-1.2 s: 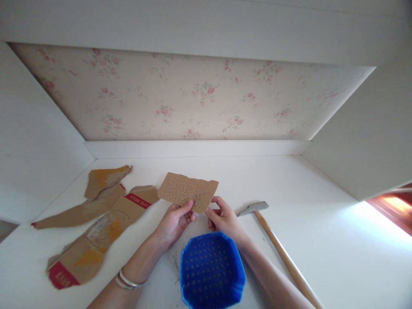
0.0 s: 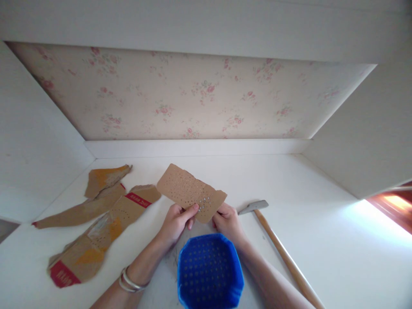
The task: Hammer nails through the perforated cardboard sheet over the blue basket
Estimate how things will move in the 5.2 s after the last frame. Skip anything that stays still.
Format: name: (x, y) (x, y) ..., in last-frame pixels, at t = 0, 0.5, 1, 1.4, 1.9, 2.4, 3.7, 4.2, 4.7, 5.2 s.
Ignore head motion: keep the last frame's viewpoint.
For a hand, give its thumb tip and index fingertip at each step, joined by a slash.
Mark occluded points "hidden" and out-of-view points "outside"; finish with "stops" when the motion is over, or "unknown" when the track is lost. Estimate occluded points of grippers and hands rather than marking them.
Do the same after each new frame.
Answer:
perforated cardboard sheet: (191, 193) (190, 193) (191, 192) (192, 193) (192, 193) (187, 189) (191, 189) (183, 187) (177, 187) (178, 187)
left hand: (199, 206)/(195, 217) (197, 203)/(193, 214) (197, 203)/(191, 216) (200, 205)/(189, 217) (199, 204)/(190, 214) (198, 202)/(192, 212) (204, 204)/(204, 214) (195, 202)/(193, 215) (190, 197)/(189, 212) (190, 197)/(188, 213)
right hand: (210, 210)/(208, 222) (209, 204)/(201, 208) (207, 208)/(201, 208) (207, 209)/(200, 203) (208, 206)/(199, 204) (208, 206)/(205, 207) (205, 206)/(204, 208) (207, 205)/(206, 209) (210, 206)/(202, 203) (209, 207)/(202, 204)

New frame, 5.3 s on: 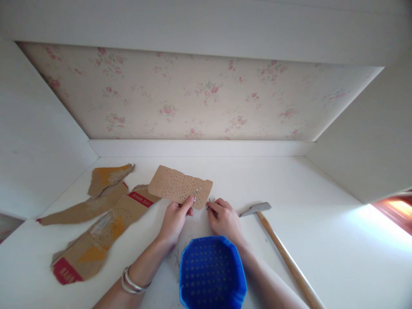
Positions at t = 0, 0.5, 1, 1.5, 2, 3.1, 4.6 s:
perforated cardboard sheet: (181, 187) (182, 188) (191, 191) (196, 194) (195, 194) (197, 196) (188, 190)
left hand: (193, 198)/(191, 213) (194, 199)/(191, 215) (198, 204)/(195, 220) (202, 210)/(201, 216) (200, 207)/(200, 211) (202, 211)/(201, 211) (201, 205)/(198, 217)
right hand: (211, 209)/(203, 205) (210, 209)/(203, 205) (205, 212)/(201, 213) (207, 212)/(205, 218) (209, 207)/(201, 213) (207, 214)/(197, 219) (214, 208)/(207, 207)

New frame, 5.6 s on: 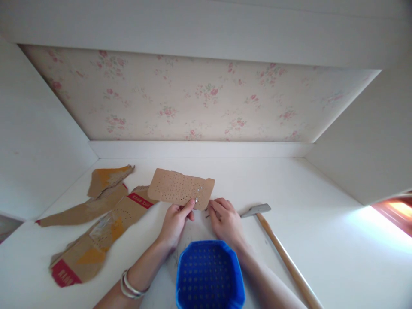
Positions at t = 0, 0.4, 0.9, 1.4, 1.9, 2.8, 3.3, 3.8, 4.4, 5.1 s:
perforated cardboard sheet: (182, 188) (192, 194) (196, 197) (197, 197) (192, 193) (177, 188) (184, 189) (194, 194) (196, 195) (190, 199)
left hand: (195, 201)/(193, 214) (200, 208)/(200, 213) (200, 211)/(201, 215) (203, 213)/(203, 218) (199, 207)/(195, 214) (191, 197)/(191, 201) (194, 200)/(195, 205) (199, 206)/(197, 218) (200, 208)/(199, 217) (202, 208)/(202, 224)
right hand: (211, 207)/(206, 204) (210, 210)/(204, 207) (215, 208)/(208, 202) (217, 210)/(209, 218) (226, 206)/(228, 193) (214, 205)/(208, 204) (209, 209)/(206, 203) (208, 211)/(205, 212) (209, 214)/(206, 220) (210, 213)/(205, 210)

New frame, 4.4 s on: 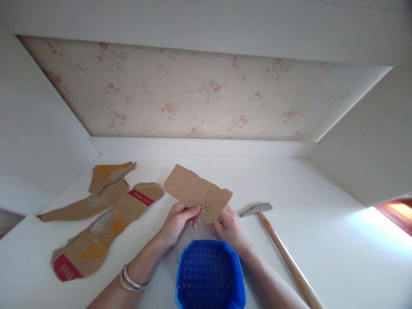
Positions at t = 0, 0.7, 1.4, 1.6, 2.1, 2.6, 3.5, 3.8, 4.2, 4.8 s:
perforated cardboard sheet: (197, 193) (191, 197) (174, 187) (171, 191) (195, 246) (221, 233) (207, 256) (206, 249) (202, 254) (199, 255)
blue plastic basket: (210, 276) (210, 276) (210, 276) (210, 276) (210, 276) outside (229, 239) stops
left hand: (201, 206)/(200, 214) (203, 206)/(203, 222) (188, 199)/(186, 220) (187, 202)/(183, 223) (197, 269)/(185, 285) outside outside/(223, 299) outside/(235, 295) outside outside
right hand: (210, 213)/(208, 218) (211, 211)/(207, 208) (212, 208)/(204, 208) (209, 207)/(206, 203) (246, 248)/(230, 244) (267, 254)/(260, 267) (249, 251)/(241, 253) (246, 249)/(243, 250) (244, 246)/(241, 256) (239, 256)/(233, 255)

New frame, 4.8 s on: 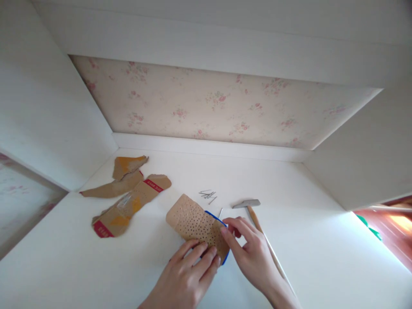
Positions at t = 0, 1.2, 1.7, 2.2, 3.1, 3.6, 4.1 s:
perforated cardboard sheet: (197, 227) (191, 221) (202, 230) (202, 228) (201, 224) stops
thin metal nail: hidden hidden (213, 200) (210, 199) (235, 224) (231, 229) (232, 230)
left hand: (214, 271)/(221, 260) (224, 268)/(218, 270) (214, 268)/(217, 260) (212, 267)/(224, 263) (215, 265)/(229, 257) (216, 261)/(230, 257) (232, 235)/(236, 229)
right hand: (224, 228)/(220, 228) (198, 222)/(197, 238) (237, 199)/(229, 197) (209, 208)/(207, 200) (244, 233)/(241, 228) (236, 235)/(230, 229) (234, 236)/(236, 219)

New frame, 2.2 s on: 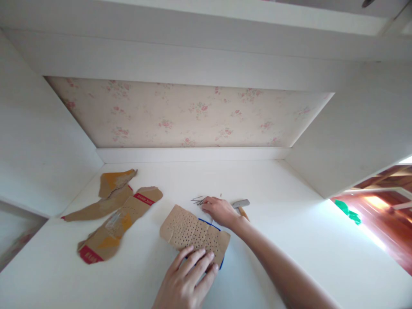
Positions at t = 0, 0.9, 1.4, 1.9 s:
thin metal nail: (202, 205) (225, 227) (221, 232) (222, 233)
left hand: (206, 273)/(218, 267) (209, 271)/(222, 261) (209, 267)/(222, 260) (222, 238)/(225, 232)
right hand: (202, 214)/(199, 207) (234, 234)/(231, 229) (227, 238)/(221, 233) (225, 238)/(225, 222)

